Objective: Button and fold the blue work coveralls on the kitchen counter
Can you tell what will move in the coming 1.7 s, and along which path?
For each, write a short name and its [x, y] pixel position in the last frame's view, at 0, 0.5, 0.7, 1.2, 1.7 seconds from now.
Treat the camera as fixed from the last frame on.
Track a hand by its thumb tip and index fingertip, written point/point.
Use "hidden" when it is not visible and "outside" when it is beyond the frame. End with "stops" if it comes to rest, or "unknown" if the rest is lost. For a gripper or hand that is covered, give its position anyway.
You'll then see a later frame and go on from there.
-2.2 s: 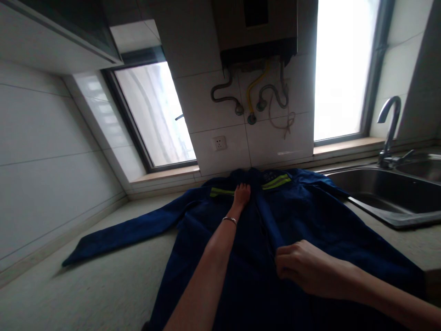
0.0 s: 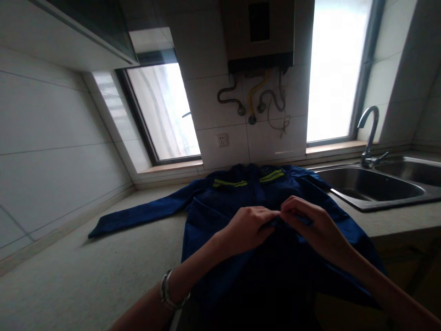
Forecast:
blue work coverall jacket with yellow stripes: [269, 239] [268, 238] [268, 238] [267, 236] [258, 226]
left hand: [273, 229]/[284, 218] [270, 222]/[275, 211] [267, 220]/[271, 209] [254, 212]/[260, 216] [199, 162]/[210, 170]
right hand: [282, 216]/[283, 219] [290, 222]/[281, 214] [292, 229]/[279, 222] [278, 312]/[271, 295] [263, 176]/[260, 175]

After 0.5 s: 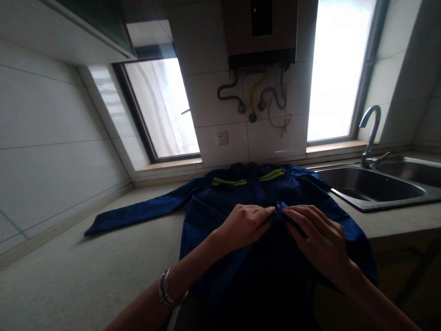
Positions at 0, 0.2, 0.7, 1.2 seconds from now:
blue work coverall jacket with yellow stripes: [269, 239] [269, 239] [267, 237] [257, 225]
left hand: [272, 223]/[277, 211] [268, 220]/[272, 209] [255, 212]/[261, 217] [198, 159]/[209, 168]
right hand: [292, 223]/[283, 214] [295, 230]/[281, 223] [279, 316]/[271, 298] [263, 175]/[260, 173]

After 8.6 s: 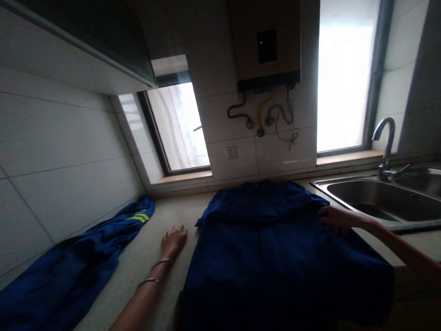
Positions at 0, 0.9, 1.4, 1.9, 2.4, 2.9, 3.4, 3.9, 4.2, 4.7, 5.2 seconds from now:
left hand: [185, 229]/[184, 226] [218, 216]/[217, 205] [218, 224]/[226, 225] [257, 222]/[262, 218] [296, 227]/[294, 213] [281, 215]/[280, 210] [277, 211]/[280, 214] [275, 209]/[275, 216] [275, 210]/[275, 215] [277, 210]/[279, 215] [281, 211]/[281, 213]

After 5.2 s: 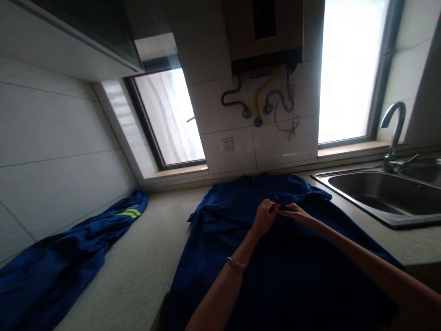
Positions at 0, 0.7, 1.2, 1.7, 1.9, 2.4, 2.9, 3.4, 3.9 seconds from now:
left hand: [278, 206]/[278, 209] [275, 202]/[273, 213] [276, 202]/[274, 212] [269, 197]/[273, 205] [283, 209]/[280, 203] [198, 186]/[204, 179] [198, 201]/[198, 196] [237, 195]/[237, 201] [269, 208]/[261, 194]
right hand: [279, 211]/[286, 217] [277, 212]/[280, 218] [276, 215]/[281, 221] [280, 209]/[282, 215] [285, 200]/[284, 205] [286, 203]/[285, 210] [282, 209]/[282, 213] [280, 208]/[279, 220] [278, 212]/[276, 213]

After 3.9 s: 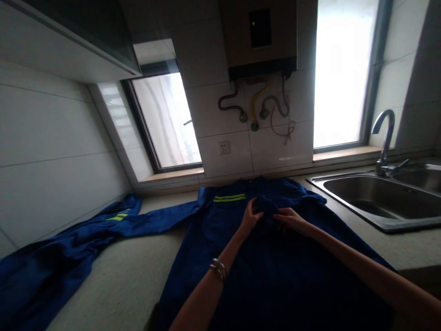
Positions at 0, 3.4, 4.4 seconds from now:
left hand: [265, 213]/[257, 198] [290, 242]/[286, 223] [276, 229]/[276, 218]
right hand: [274, 217]/[272, 218] [283, 192]/[281, 192] [281, 187]/[283, 188]

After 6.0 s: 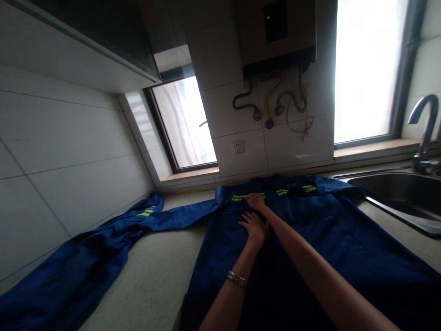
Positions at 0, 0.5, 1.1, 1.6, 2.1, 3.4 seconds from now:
left hand: [266, 220]/[252, 213] [267, 224]/[253, 215] [273, 216]/[274, 214] [275, 220]/[281, 215] [266, 197]/[263, 198] [250, 195]/[252, 192]
right hand: [247, 198]/[249, 201] [246, 195]/[249, 198] [270, 195]/[272, 195] [271, 194]/[271, 194] [271, 192]/[269, 190] [281, 186]/[276, 185]

